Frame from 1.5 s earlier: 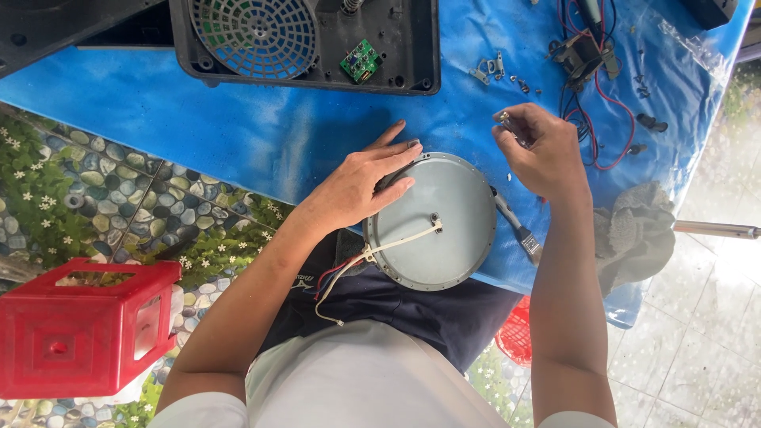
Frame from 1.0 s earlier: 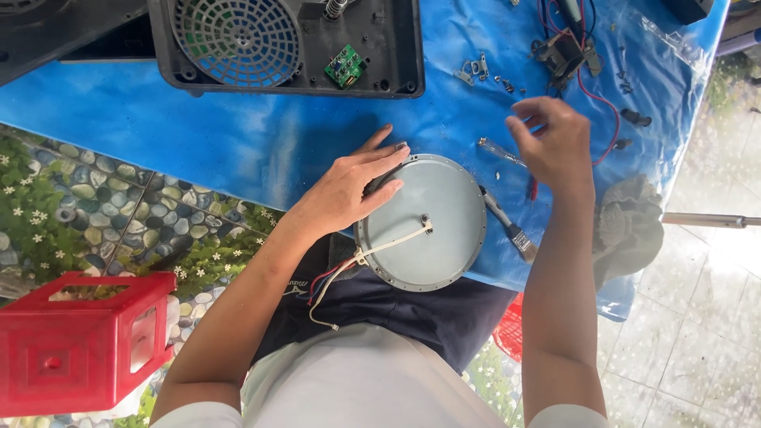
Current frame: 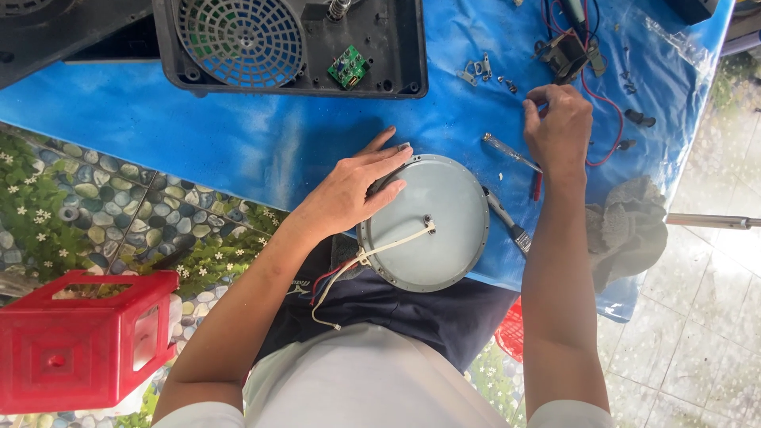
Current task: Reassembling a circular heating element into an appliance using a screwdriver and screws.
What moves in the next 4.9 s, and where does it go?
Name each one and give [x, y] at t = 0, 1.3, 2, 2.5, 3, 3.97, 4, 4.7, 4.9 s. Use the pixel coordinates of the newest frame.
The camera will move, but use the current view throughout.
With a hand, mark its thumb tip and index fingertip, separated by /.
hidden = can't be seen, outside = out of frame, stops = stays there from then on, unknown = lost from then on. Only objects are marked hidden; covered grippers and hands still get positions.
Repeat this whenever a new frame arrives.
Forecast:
small paintbrush: [508, 221] [508, 221] [508, 221] [508, 221] hidden hidden hidden [497, 202] [518, 191]
right hand: [531, 102]/[531, 97] [426, 159]/[417, 151] [421, 167]/[418, 158] [419, 164]/[418, 155] [418, 158]/[423, 162] [452, 159]/[462, 153] [463, 158]/[472, 151] [486, 206]/[488, 189] [502, 198]/[508, 183]

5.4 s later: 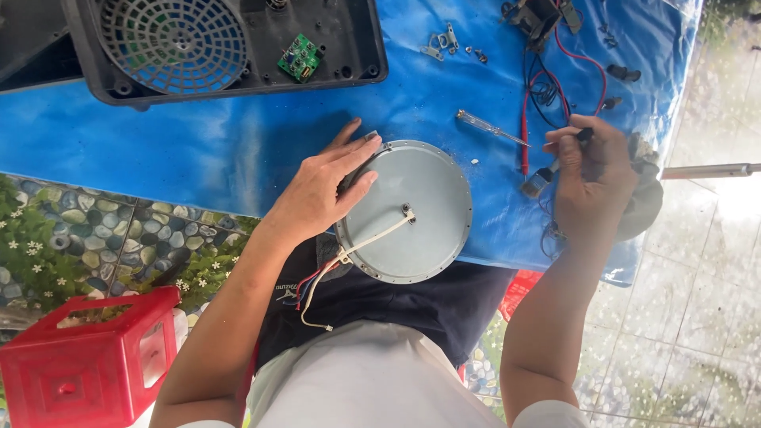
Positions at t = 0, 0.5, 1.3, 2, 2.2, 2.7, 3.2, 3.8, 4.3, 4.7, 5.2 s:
clear-handled screwdriver: [490, 127] [490, 127] [494, 97] [432, 128] [430, 129] [430, 130] [425, 132] [412, 135] stops
small paintbrush: [554, 166] [580, 182] [551, 178] [529, 174] stops
right hand: [570, 138]/[574, 121] [607, 145]/[609, 129] [488, 102]/[487, 74] [434, 127]/[445, 102] [433, 129]/[445, 101] [426, 128]/[438, 102] [423, 135]/[424, 103] [411, 136]/[407, 100] [399, 131]/[408, 106] [394, 137]/[397, 115] [391, 138]/[394, 117]

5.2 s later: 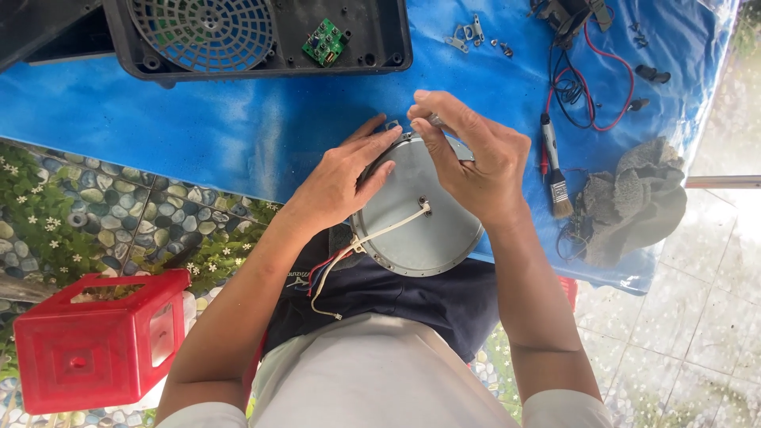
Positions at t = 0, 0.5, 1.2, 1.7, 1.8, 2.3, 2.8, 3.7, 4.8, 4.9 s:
clear-handled screwdriver: [435, 120] [436, 118] [426, 118] [423, 119] [425, 123] [447, 124] [429, 131] [427, 132] [393, 139] [389, 142]
right hand: [416, 122]/[422, 100] [434, 115]/[433, 97] [420, 111]/[423, 89] [419, 110]/[426, 82] [418, 120]/[421, 89] [455, 116]/[454, 92] [438, 123]/[438, 98] [429, 127]/[426, 111] [440, 98]/[428, 111] [433, 105]/[426, 120]

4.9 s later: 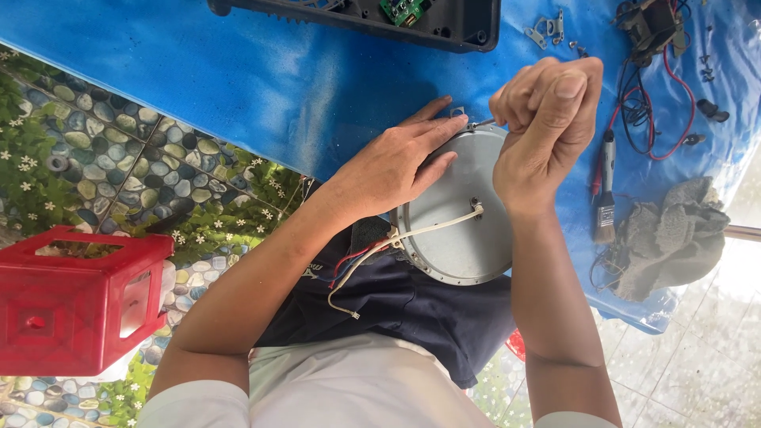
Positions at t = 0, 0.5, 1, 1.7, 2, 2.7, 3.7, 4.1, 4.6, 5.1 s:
clear-handled screwdriver: [487, 122] [496, 122] [540, 116] [533, 115] [560, 103] [519, 93] hidden hidden [632, 63] [589, 102]
right hand: [571, 81]/[537, 104] [554, 80]/[532, 125] [535, 120]/[527, 118] [525, 116]/[530, 102] [571, 93]/[567, 83] [472, 99]/[478, 84] [595, 33]/[590, 30] [587, 52]/[588, 43] [593, 52]/[592, 50] [537, 92]/[535, 85]

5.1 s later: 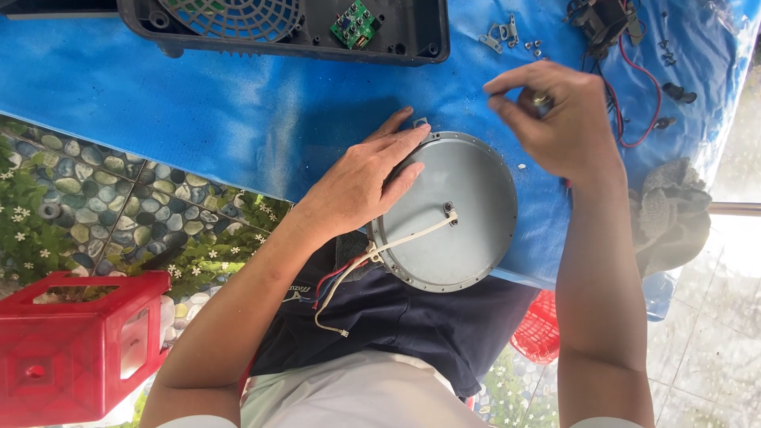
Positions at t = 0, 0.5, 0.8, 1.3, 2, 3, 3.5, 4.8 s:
clear-handled screwdriver: [541, 102] [493, 127] [489, 124] [491, 114] [478, 133] [499, 154] [492, 150] [495, 144]
right hand: [491, 98]/[488, 92] [447, 142]/[440, 137] [439, 144]/[436, 134] [433, 140]/[434, 137] [433, 133]/[445, 138] [493, 147]/[512, 129] [488, 145]/[503, 134] [490, 136]/[507, 131]

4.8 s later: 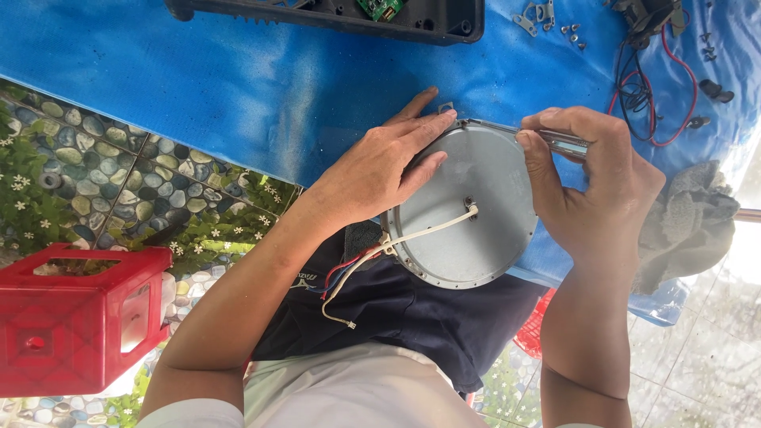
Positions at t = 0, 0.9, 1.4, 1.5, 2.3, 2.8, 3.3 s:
clear-handled screwdriver: [535, 137] hidden hidden hidden hidden hidden [531, 119]
right hand: [529, 127]/[552, 123] [575, 92]/[548, 98] [474, 124]/[470, 118] [469, 129]/[470, 123] [468, 119]/[464, 118] [465, 117]/[480, 129] [508, 116]/[509, 96]

